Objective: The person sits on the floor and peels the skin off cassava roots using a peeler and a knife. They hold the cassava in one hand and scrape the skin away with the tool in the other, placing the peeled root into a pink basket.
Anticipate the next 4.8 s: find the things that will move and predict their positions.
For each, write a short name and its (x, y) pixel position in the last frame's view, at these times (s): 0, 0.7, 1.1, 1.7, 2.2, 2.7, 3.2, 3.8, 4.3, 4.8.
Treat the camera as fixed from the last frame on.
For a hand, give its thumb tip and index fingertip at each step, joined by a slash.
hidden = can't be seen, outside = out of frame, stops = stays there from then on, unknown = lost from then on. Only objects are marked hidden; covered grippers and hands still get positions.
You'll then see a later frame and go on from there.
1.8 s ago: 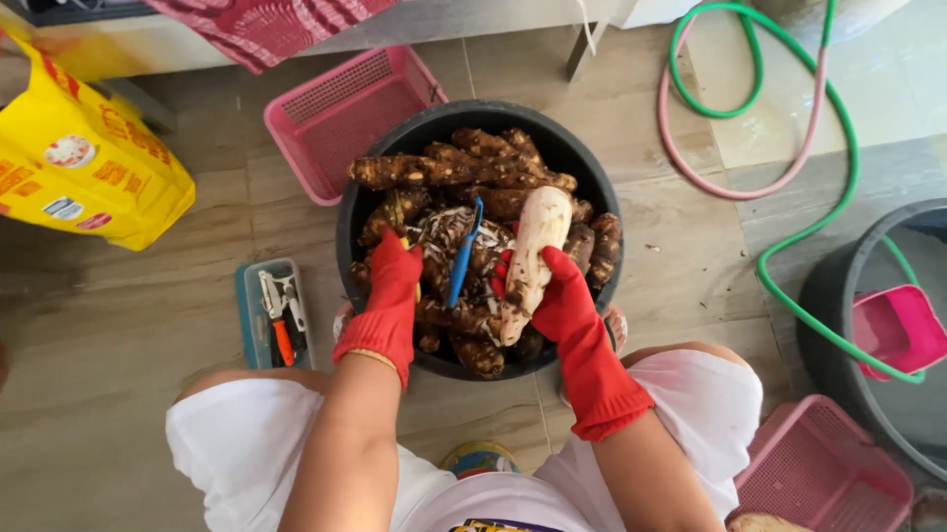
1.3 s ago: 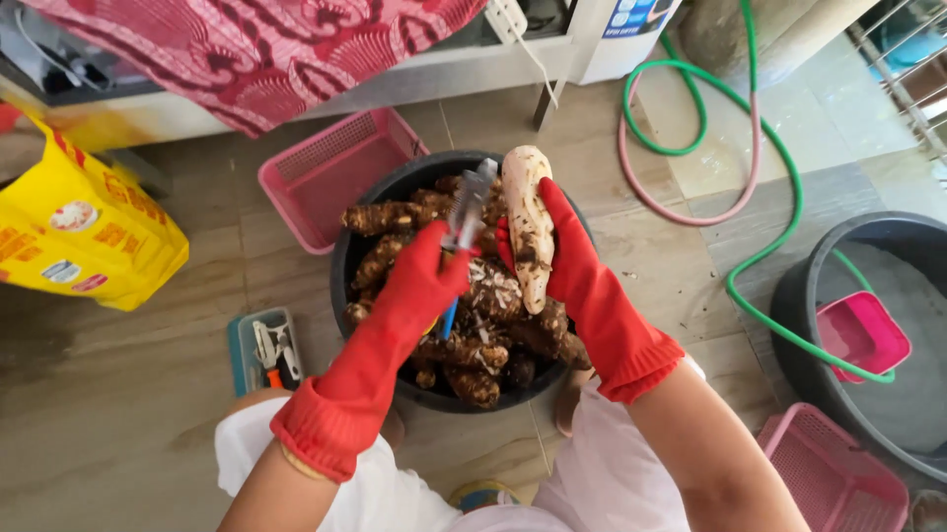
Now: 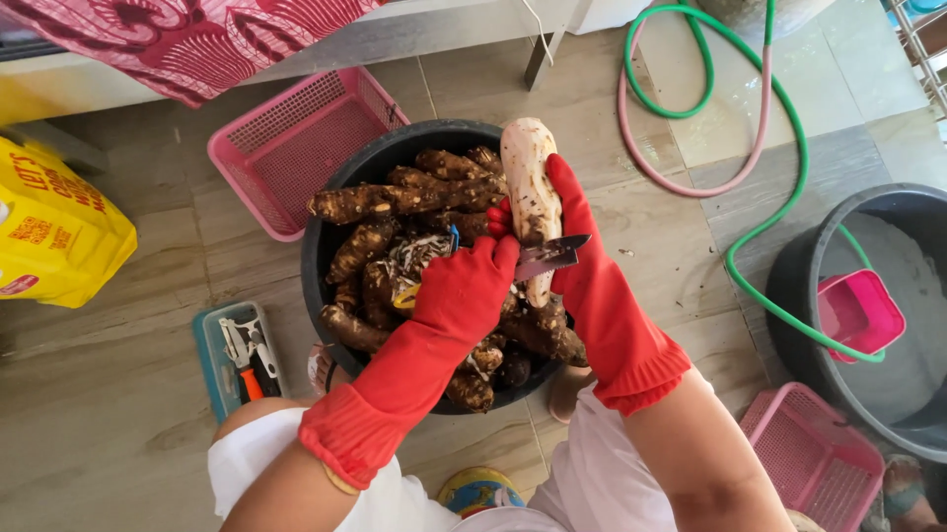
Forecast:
peeled white cassava root: (533, 207) (539, 211) (537, 212) (540, 215) (536, 225) (532, 228) (539, 223) (553, 222) (536, 234) (536, 220)
yellow-handled knife: (515, 265) (514, 263) (507, 260) (515, 255) (504, 250) (507, 253) (477, 232) (509, 275) (512, 251) (492, 259)
left hand: (489, 278)/(505, 256) (493, 279)/(510, 241) (476, 272)/(508, 241) (484, 276)/(504, 236) (507, 267)/(514, 249) (480, 271)/(494, 231) (513, 255)/(505, 235) (486, 293)/(499, 268) (503, 277)/(503, 251) (466, 276)/(478, 251)
right hand: (554, 166)/(505, 197) (554, 167)/(497, 192) (574, 170)/(513, 185) (582, 193)/(518, 190) (590, 201)/(509, 191) (581, 193)/(512, 187) (579, 192)/(522, 187) (579, 165)/(514, 186) (581, 171)/(510, 181) (577, 178)/(505, 180)

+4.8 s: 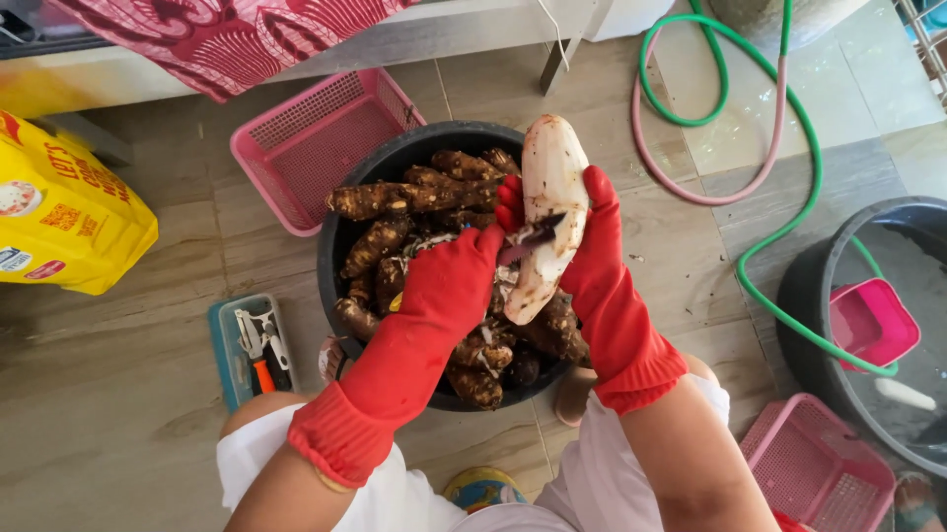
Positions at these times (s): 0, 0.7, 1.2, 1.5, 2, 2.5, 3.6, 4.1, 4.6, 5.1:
peeled white cassava root: (550, 217) (551, 223) (542, 228) (536, 243) (516, 229) (511, 244) (570, 229) (568, 217) (568, 226) (574, 224)
yellow-handled knife: (506, 254) (508, 235) (502, 214) (490, 189) (477, 267) (486, 216) (509, 274) (517, 285) (525, 249) (525, 299)
left hand: (480, 271)/(492, 247) (505, 258)/(509, 245) (494, 243)/(497, 235) (479, 209)/(485, 165) (498, 285)/(494, 199) (498, 235)/(482, 206) (554, 291)/(542, 251) (529, 302)/(532, 246) (525, 270)/(530, 225) (543, 315)/(535, 248)
right hand: (592, 177)/(521, 178) (595, 169)/(528, 166) (585, 173)/(520, 176) (557, 209)/(512, 199) (499, 305)/(494, 227) (482, 301)/(493, 217) (637, 173)/(565, 153) (604, 167)/(541, 176) (601, 160)/(539, 178) (626, 164)/(565, 154)

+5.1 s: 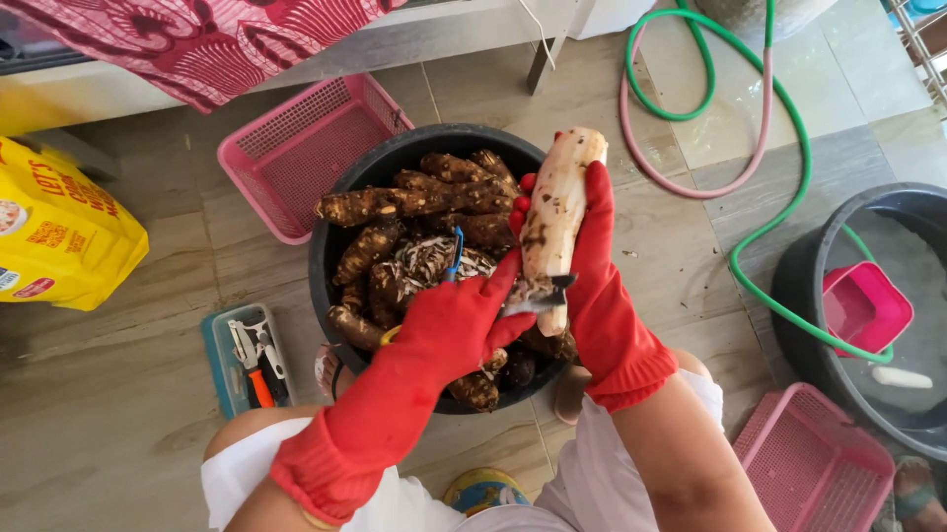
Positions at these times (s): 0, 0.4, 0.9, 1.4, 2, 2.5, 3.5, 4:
peeled white cassava root: (556, 226) (550, 234) (541, 239) (540, 242) (543, 240) (546, 227) (517, 252) (490, 269)
yellow-handled knife: (511, 303) (507, 281) (505, 243) (492, 288) (504, 274) (503, 309) (480, 268) (423, 220)
left hand: (529, 319)/(519, 252) (524, 304)/(518, 228) (509, 251)/(509, 233) (491, 321)/(510, 250) (518, 292)/(512, 232) (524, 328)/(515, 253) (499, 285)/(490, 224) (430, 232)/(428, 212)
right hand: (605, 165)/(545, 156) (587, 175)/(520, 156) (582, 178)/(515, 176) (582, 175)/(497, 185) (590, 175)/(512, 175) (592, 175)/(527, 166) (554, 178)/(473, 190) (489, 240)/(468, 268)

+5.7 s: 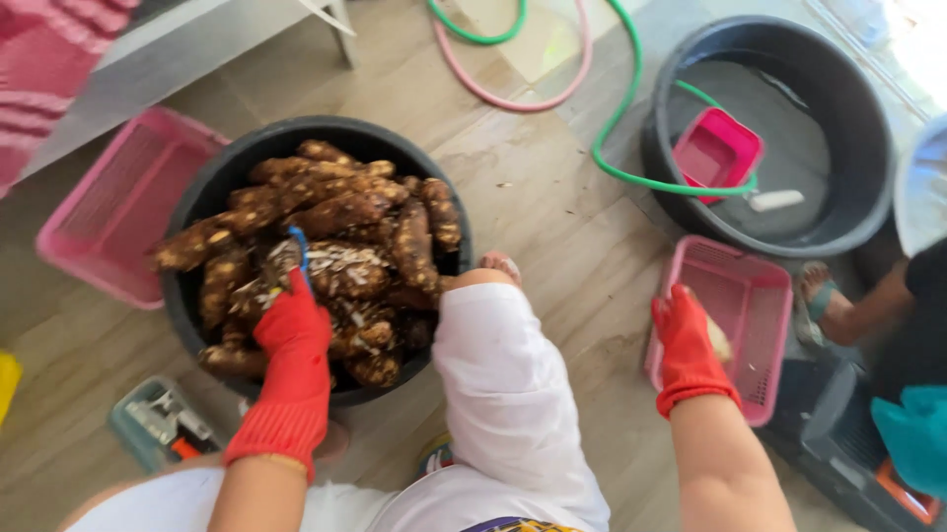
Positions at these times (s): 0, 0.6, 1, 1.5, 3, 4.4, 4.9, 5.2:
peeled white cassava root: (715, 340) (760, 425) stops
blue peeler: (300, 251) (376, 252) (382, 251) (417, 258) (469, 254) (407, 221) (426, 225) (420, 226)
brown cassava root: (414, 247) (414, 247) (520, 246) (464, 289) (458, 288) stops
left hand: (319, 308)/(291, 270) (394, 276)/(382, 263) (415, 273)/(407, 269) (426, 282)/(422, 278) (446, 299)/(438, 310) (405, 257)/(396, 269) (420, 255)/(409, 262) (415, 259)/(412, 280)
right hand: (665, 337)/(647, 313) (481, 201)/(502, 180) (488, 251)/(544, 219) (480, 258)/(456, 276) (489, 260)/(452, 284) (478, 259)/(452, 291) (493, 260)/(465, 292) (472, 256)/(478, 261)

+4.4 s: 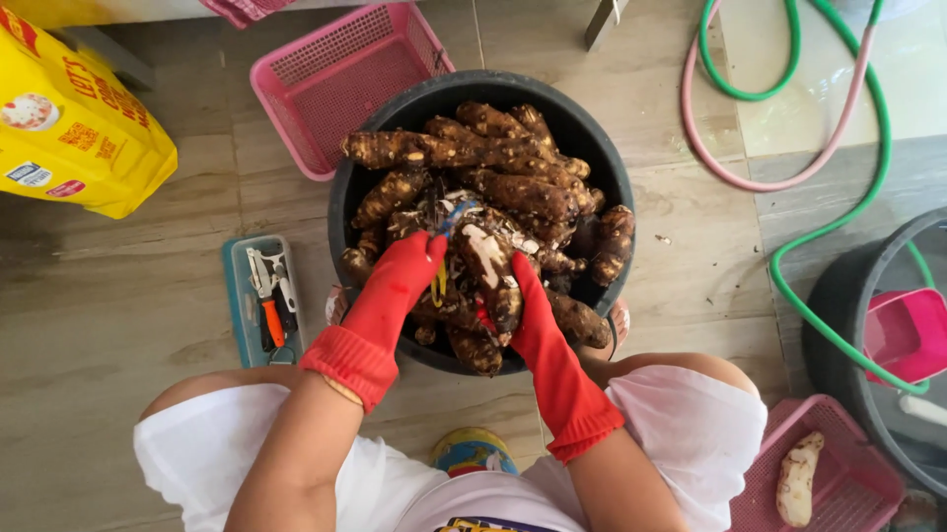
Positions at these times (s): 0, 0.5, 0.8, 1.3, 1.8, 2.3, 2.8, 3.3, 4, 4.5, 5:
blue peeler: (454, 219) (473, 219) (466, 218) (448, 226) (456, 214) (471, 225) (484, 256) (498, 266) (458, 216) (457, 208) (496, 259)
brown cassava root: (490, 273) (502, 269) (497, 275) (495, 278) (499, 271) (507, 271) (511, 263) (516, 259) (503, 279) (514, 266) (523, 261)
left hand: (445, 240)/(434, 250) (461, 239)/(448, 243) (455, 244)/(449, 263) (439, 248)/(433, 264) (447, 238)/(444, 256) (461, 242)/(448, 249) (473, 279)/(457, 284) (480, 288)/(467, 294) (483, 243)/(452, 230) (476, 231)/(463, 235) (483, 290)/(468, 292)
right hand: (519, 253)/(487, 280) (536, 255)/(501, 284) (514, 252)/(519, 256) (520, 245)/(508, 287) (529, 254)/(514, 292) (535, 260)/(513, 282) (533, 259)/(527, 286) (540, 264)/(525, 283) (536, 275)/(504, 283) (523, 276)/(534, 248) (522, 263)/(537, 259)

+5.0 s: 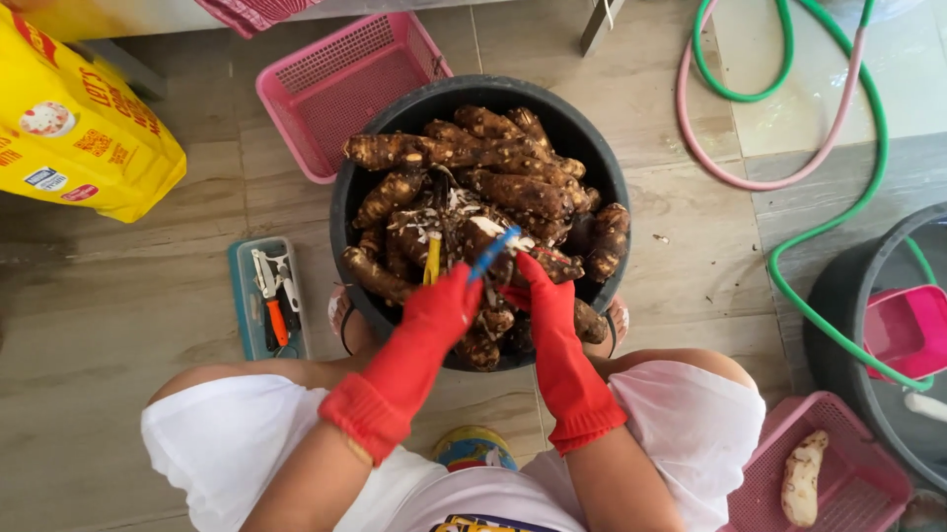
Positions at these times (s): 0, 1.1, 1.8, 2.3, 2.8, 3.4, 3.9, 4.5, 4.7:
blue peeler: (491, 253) (493, 244) (454, 225) (476, 239) (484, 254) (456, 228) stops
left hand: (479, 282)/(465, 285) (476, 265)/(462, 269) (449, 243)/(438, 248) (464, 260)/(451, 265) (473, 274)/(461, 277) (452, 252)/(442, 253) (453, 247)/(441, 245) (452, 250)/(439, 254) (457, 253)/(446, 255)
right hand: (516, 255)/(532, 252) (529, 248)/(538, 260) (526, 249)/(532, 257) (525, 251)/(532, 259) (531, 251)/(530, 267) (532, 250)/(529, 275) (529, 253)/(530, 271) (523, 254)/(532, 263) (528, 254)/(527, 272)

